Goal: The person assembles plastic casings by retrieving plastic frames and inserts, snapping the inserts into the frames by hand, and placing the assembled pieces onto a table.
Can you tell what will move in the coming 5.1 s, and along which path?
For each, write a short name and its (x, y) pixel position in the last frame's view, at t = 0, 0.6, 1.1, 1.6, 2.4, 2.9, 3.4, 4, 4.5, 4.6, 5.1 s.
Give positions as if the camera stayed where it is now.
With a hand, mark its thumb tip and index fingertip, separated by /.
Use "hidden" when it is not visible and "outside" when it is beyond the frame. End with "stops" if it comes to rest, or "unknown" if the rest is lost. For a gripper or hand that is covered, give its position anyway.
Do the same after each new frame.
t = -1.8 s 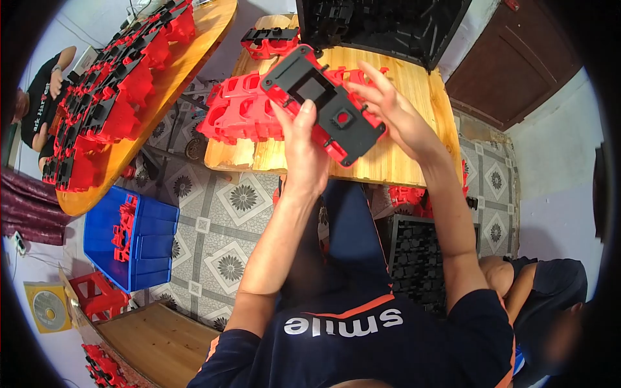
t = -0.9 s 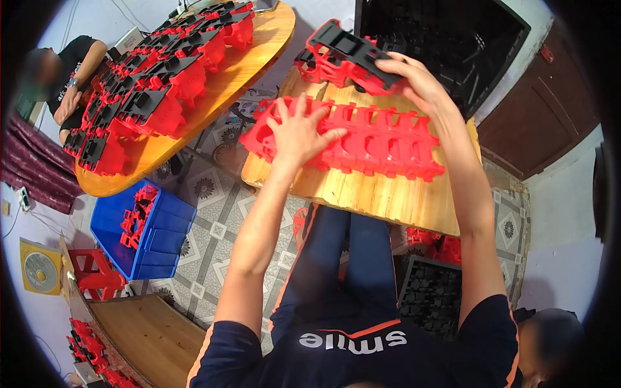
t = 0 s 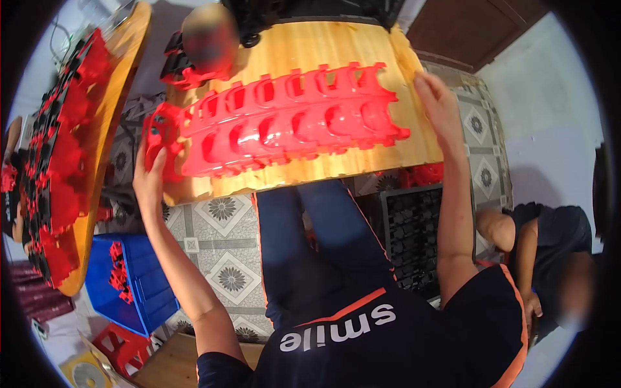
red plastic frame: (380, 105) (384, 105) (334, 95) (268, 154) (267, 171) (281, 185) (275, 193) (274, 144) (305, 34) (289, 34) (284, 32)
black plastic insert: hidden hidden hidden (381, 55) (387, 43) (291, 181) (282, 189) (270, 145) (305, 21) (288, 22) (286, 18)
red plastic frame: (344, 109) (344, 109) (344, 109) (344, 109) (344, 109) (344, 109) (344, 109) (344, 109) (344, 109) (344, 109) (369, 100)
left hand: (161, 148)/(148, 136) (373, 152)/(383, 113) (323, 86)/(318, 74) (239, 187)/(245, 135) (213, 198)/(238, 161) (227, 191)/(243, 157) (244, 210)/(239, 153) (212, 151)/(209, 133) (279, 118)/(236, 80) (319, 123)/(301, 86) (364, 117)/(343, 83)
right hand: (414, 81)/(413, 72) (391, 131)/(389, 118) (407, 18)/(397, 12) (389, 76)/(391, 67) (386, 44)/(387, 35) (326, 225)/(306, 212) (310, 241)/(295, 224) (315, 205)/(313, 112) (328, 16)/(326, 14) (309, 19)/(305, 21) (370, 103)/(370, 92)

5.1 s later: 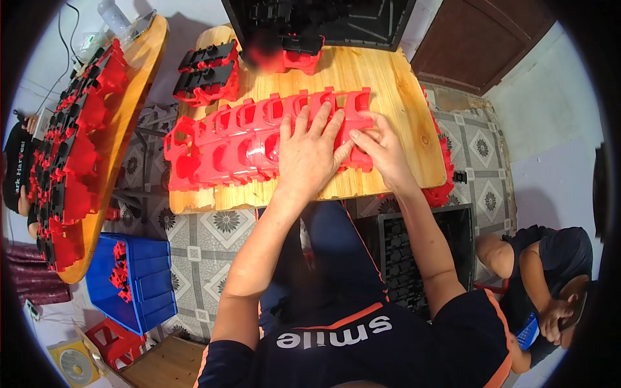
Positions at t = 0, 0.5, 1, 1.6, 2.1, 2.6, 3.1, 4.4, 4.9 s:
red plastic frame: (357, 128) (290, 113) (262, 147) (285, 209) (301, 196) (297, 215) (300, 179) (358, 71) (358, 71)
black plastic insert: hidden hidden hidden (382, 121) (365, 144) (313, 192) (299, 180) (359, 57) (359, 57)
red plastic frame: (320, 126) (320, 126) (320, 126) (320, 126) (320, 126) (320, 126) (320, 126) (324, 144) (257, 144)
left hand: (354, 143)/(336, 111) (269, 105)/(254, 96) (221, 153)/(230, 133) (245, 211)/(261, 184) (243, 205)/(278, 177) (238, 223)/(280, 172) (276, 195)/(240, 172) (357, 168)/(255, 118) (221, 170)/(249, 132)
right hand: (361, 130)/(363, 119) (334, 43)/(324, 50) outside (390, 133)/(385, 114) (391, 192)/(383, 176) (337, 247)/(320, 239) (339, 204)/(337, 147) (355, 220)/(355, 204) (306, 2)/(310, 1)

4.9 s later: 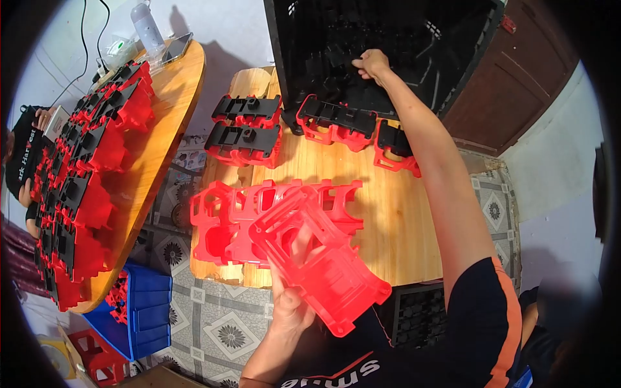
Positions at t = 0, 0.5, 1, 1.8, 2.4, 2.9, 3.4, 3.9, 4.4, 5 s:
red plastic frame: (320, 260) (325, 303) (345, 331) (327, 344) (335, 330) (317, 335) (284, 357) (254, 379) outside hidden
black plastic insert: hidden (423, 214) (394, 222) (419, 237) (367, 308) (336, 320) (283, 348) (251, 373) outside hidden
left hand: (283, 291)/(299, 228) (284, 325)/(297, 273) (322, 355)/(295, 298) (301, 364)/(281, 309) (326, 349)/(294, 296) (328, 357)/(281, 300) (265, 373)/(232, 337) outside/(189, 361) outside unknown
right hand: (356, 63)/(360, 61) (443, 224)/(435, 219) (403, 243)/(408, 215) (431, 273)/(427, 258) (374, 371)/(374, 375) (343, 379)/(344, 367) outside/(317, 309) outside/(275, 351) outside/(217, 385) (262, 380)/(251, 371)

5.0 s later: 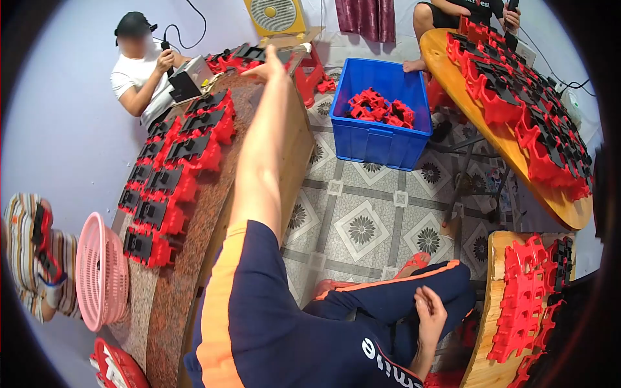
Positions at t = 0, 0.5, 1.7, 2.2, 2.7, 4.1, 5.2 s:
red plastic frame: (546, 325) (546, 325) (549, 324) (563, 329) (444, 98) (264, 66) (264, 66)
black plastic insert: hidden hidden (554, 322) hidden (448, 86) (259, 59) (259, 59)
red plastic frame: (524, 371) (524, 371) (526, 376) (521, 379) hidden (306, 67) hidden
red plastic frame: (260, 63) (243, 80) hidden hidden (246, 84) stops
black plastic insert: (256, 53) (233, 74) hidden hidden (241, 75) stops
red plastic frame: (511, 344) (511, 344) (511, 344) (511, 344) (511, 344) hidden (507, 378)
left hand: (272, 48)/(239, 76) (236, 64)/(237, 83) (560, 325)/(553, 297) unknown

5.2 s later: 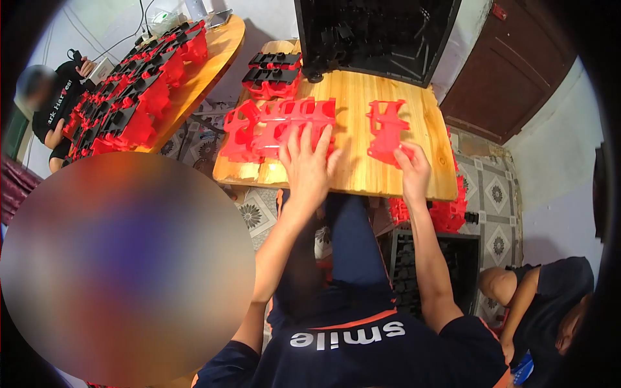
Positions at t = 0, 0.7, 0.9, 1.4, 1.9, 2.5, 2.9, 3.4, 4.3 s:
red plastic frame: (387, 131) (357, 179) (350, 187) (333, 194) (332, 184) (319, 196) (338, 203) (224, 226) (87, 279)
black plastic insert: hidden (338, 32) (354, 67) (391, 133) (386, 143) (335, 187) (335, 203) (213, 243) (77, 283)
left hand: (341, 154)/(330, 125) (355, 180)/(328, 153) (346, 192)/(328, 157) (328, 207)/(312, 167) (332, 199)/(294, 162) (334, 197)/(287, 159) (325, 188)/(298, 161) (176, 256)/(168, 236) (203, 275)/(179, 282)
right hand: (394, 152)/(396, 144) (329, 50)/(327, 40) (360, 72)/(357, 64) (404, 134)/(407, 121) (402, 161)/(403, 149) (350, 209)/(356, 186) (330, 171)/(331, 152) (260, 256)/(245, 205) (79, 272)/(81, 272)

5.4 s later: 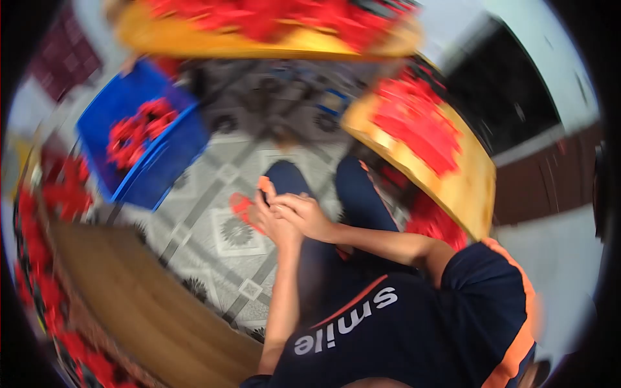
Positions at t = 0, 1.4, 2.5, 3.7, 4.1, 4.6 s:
red plastic frame: hidden (480, 162) (457, 159) (437, 206) (435, 204) (436, 199)
black plastic insert: hidden hidden (486, 145) (487, 192) (479, 192) (484, 191)
left hand: (301, 198)/(266, 186) (506, 182)/(486, 137) (490, 156)/(466, 133) (462, 189)/(454, 185) (463, 192)/(451, 180) (463, 195)/(441, 172)
right hand: (277, 210)/(271, 202) (493, 202)/(495, 194) (480, 150)/(489, 148) (483, 201)/(489, 194) (487, 195)/(489, 186) (485, 201)/(487, 203)

